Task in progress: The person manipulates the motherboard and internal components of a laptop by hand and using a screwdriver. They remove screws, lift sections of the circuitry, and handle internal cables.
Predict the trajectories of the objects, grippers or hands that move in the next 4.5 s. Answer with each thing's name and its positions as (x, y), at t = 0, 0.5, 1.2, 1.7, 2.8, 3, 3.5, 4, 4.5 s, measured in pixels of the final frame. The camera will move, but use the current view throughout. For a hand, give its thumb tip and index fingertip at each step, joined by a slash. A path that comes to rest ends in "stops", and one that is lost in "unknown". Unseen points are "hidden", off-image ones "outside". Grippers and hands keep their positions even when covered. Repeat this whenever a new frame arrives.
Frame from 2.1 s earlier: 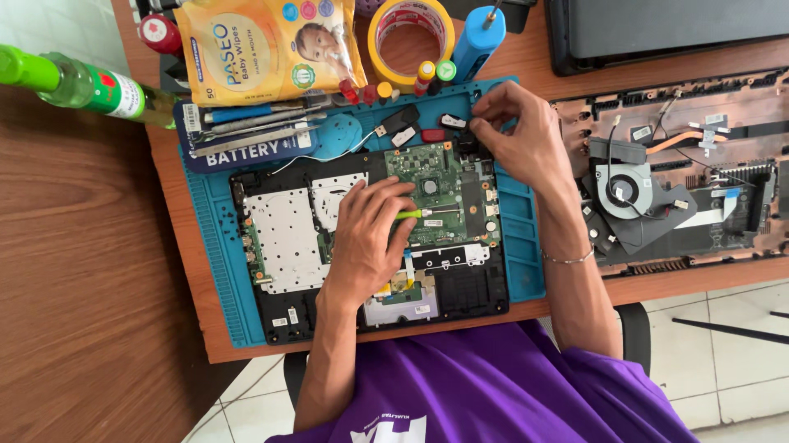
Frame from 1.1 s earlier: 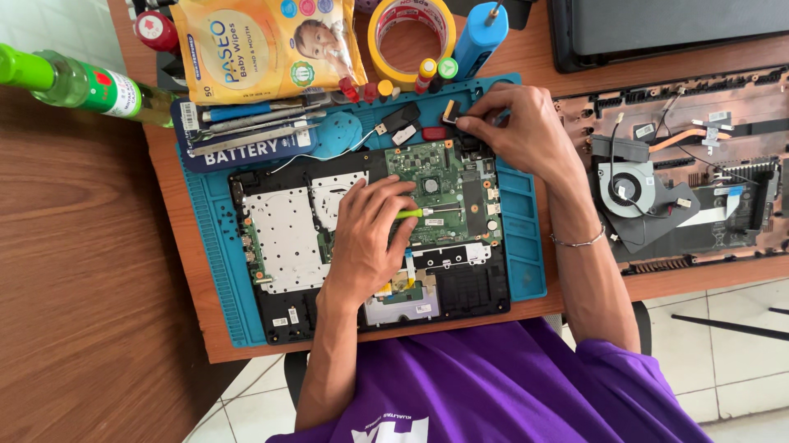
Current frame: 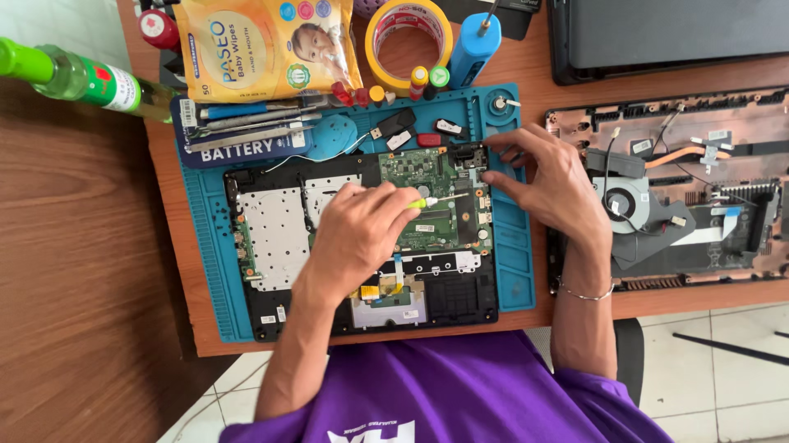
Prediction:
left hand: (419, 211)/(416, 198) (445, 168)/(442, 171) (453, 167)/(449, 169) (492, 170)/(493, 172) (481, 187)/(485, 186) (497, 172)/(494, 175) (489, 174)/(494, 172) (497, 172)/(501, 171) (495, 169)/(498, 164)
right hand: (483, 180)/(490, 144) (483, 187)/(494, 142) (482, 187)/(495, 143) (497, 181)/(508, 161) (502, 181)/(511, 160) (501, 182)/(509, 154) (501, 184)/(510, 165) (497, 183)/(507, 163) (497, 186)/(508, 158)

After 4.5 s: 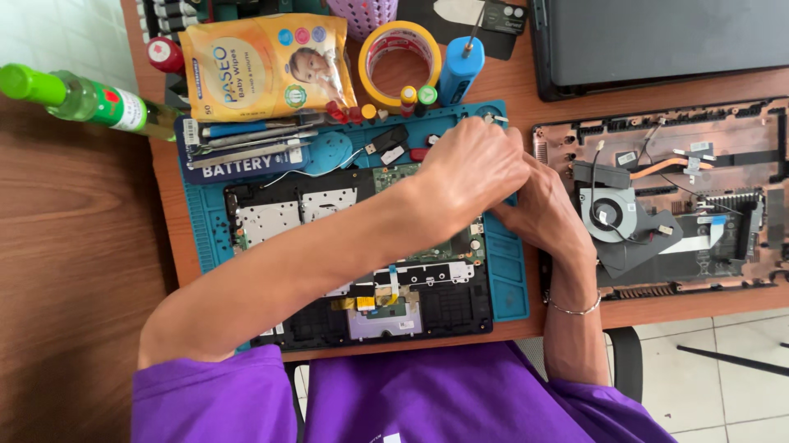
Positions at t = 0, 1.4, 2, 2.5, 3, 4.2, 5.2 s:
left hand: (481, 179)/(483, 175) (482, 180)/(483, 183) (487, 186)/(485, 192) (491, 178)/(484, 178) (477, 170)/(479, 160) (477, 168)/(476, 155) (436, 170)/(433, 164)
right hand: (485, 197)/(494, 169) (484, 194)/(493, 169) (487, 192)/(493, 177) (491, 191)/(498, 181) (484, 196)/(489, 164) (484, 197)/(490, 168) (473, 194)/(477, 167)

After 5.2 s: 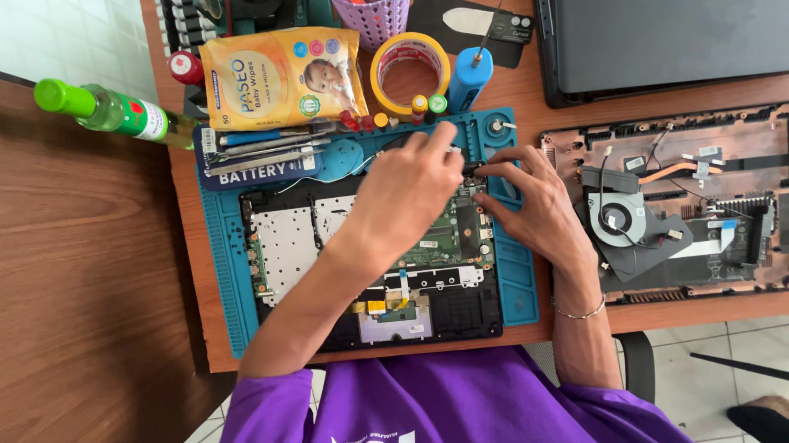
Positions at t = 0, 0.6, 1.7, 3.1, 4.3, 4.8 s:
small screwdriver with lime-green handle: hidden (344, 226) (213, 305) (215, 274) hidden hidden
left hand: (442, 175)/(439, 170) (337, 233)/(330, 223) (229, 311)/(214, 303) (220, 268)/(218, 268) (456, 177)/(456, 177) (454, 178)/(459, 176)
right hand: (478, 199)/(481, 173) (471, 206)/(477, 174) (466, 208)/(470, 178) (464, 208)/(470, 177) (484, 212)/(491, 172) (483, 213)/(490, 171)

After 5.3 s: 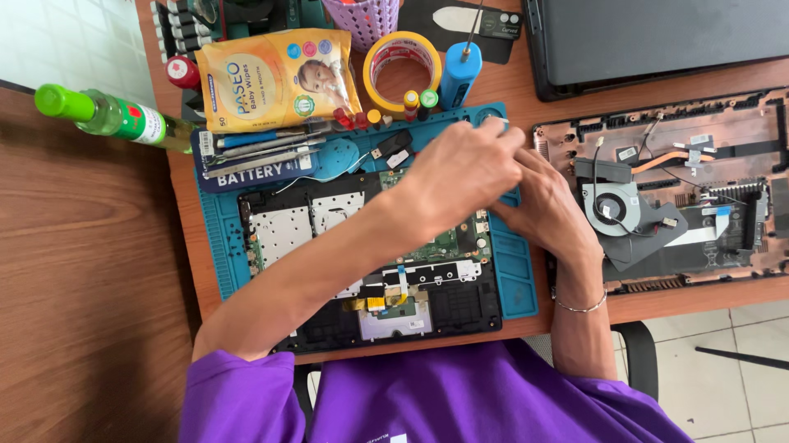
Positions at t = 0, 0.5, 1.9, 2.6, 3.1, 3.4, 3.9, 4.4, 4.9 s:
left hand: (485, 174)/(489, 167) (506, 176)/(512, 172) (493, 179)/(496, 180) (500, 180)/(505, 180) (508, 174)/(511, 174) (497, 177)/(499, 179) (494, 185)/(495, 190) (491, 185)/(487, 190) (485, 183)/(486, 183)
right hand: (485, 200)/(492, 167) (495, 189)/(500, 181) (491, 199)/(494, 167) (492, 202)/(495, 174) (495, 194)/(493, 169) (495, 195)/(496, 173) (498, 194)/(499, 192) (492, 199)/(495, 178) (495, 195)/(497, 182)

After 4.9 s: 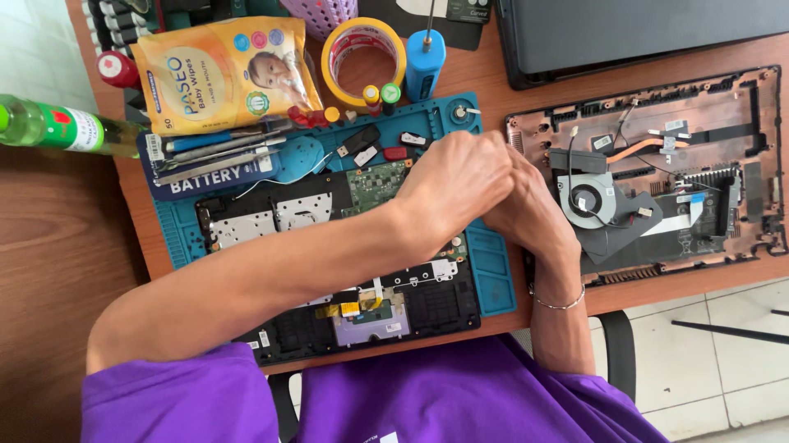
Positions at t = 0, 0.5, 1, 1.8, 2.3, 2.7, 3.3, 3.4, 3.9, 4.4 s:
left hand: (465, 181)/(466, 181) (468, 177)/(468, 173) (465, 182)/(463, 179) (462, 179)/(459, 179) (462, 176)/(462, 171) (456, 168)/(460, 156) (455, 178)/(455, 172) (452, 174)/(455, 165) (444, 176)/(443, 166) (435, 180)/(433, 167)
right hand: (478, 192)/(479, 178) (477, 192)/(479, 180) (477, 190)/(480, 175) (475, 193)/(478, 178) (469, 195)/(472, 169) (474, 197)/(474, 171) (472, 196)/(472, 169) (472, 195)/(473, 170) (470, 199)/(471, 166) (458, 203)/(468, 164)

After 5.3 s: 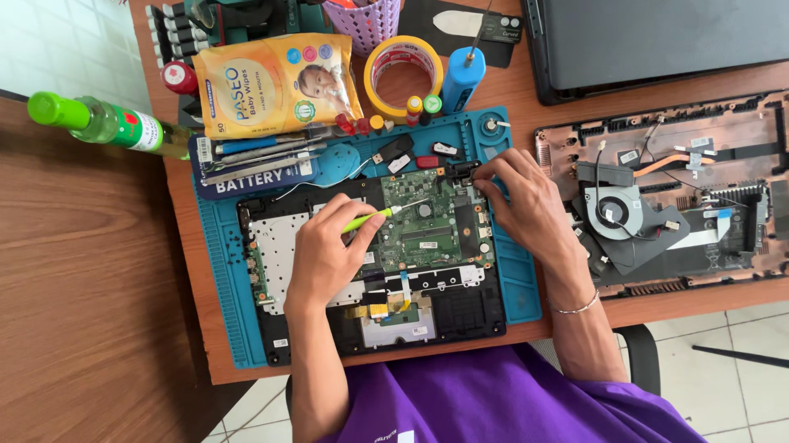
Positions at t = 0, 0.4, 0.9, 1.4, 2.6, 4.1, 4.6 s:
small screwdriver with lime-green handle: (380, 215) (380, 217) (378, 218) (409, 205) (213, 278) (389, 221) (359, 228)
left hand: (383, 219)/(374, 215) (383, 220)/(373, 219) (381, 220)/(371, 219) (427, 217)/(426, 212) (234, 270)/(236, 273) (386, 230)/(383, 224) (357, 230)/(364, 232)
right hand: (479, 183)/(484, 178) (474, 185)/(486, 179) (484, 180)/(485, 174) (468, 197)/(472, 187) (466, 197)/(466, 174) (484, 197)/(480, 176) (494, 198)/(492, 171)

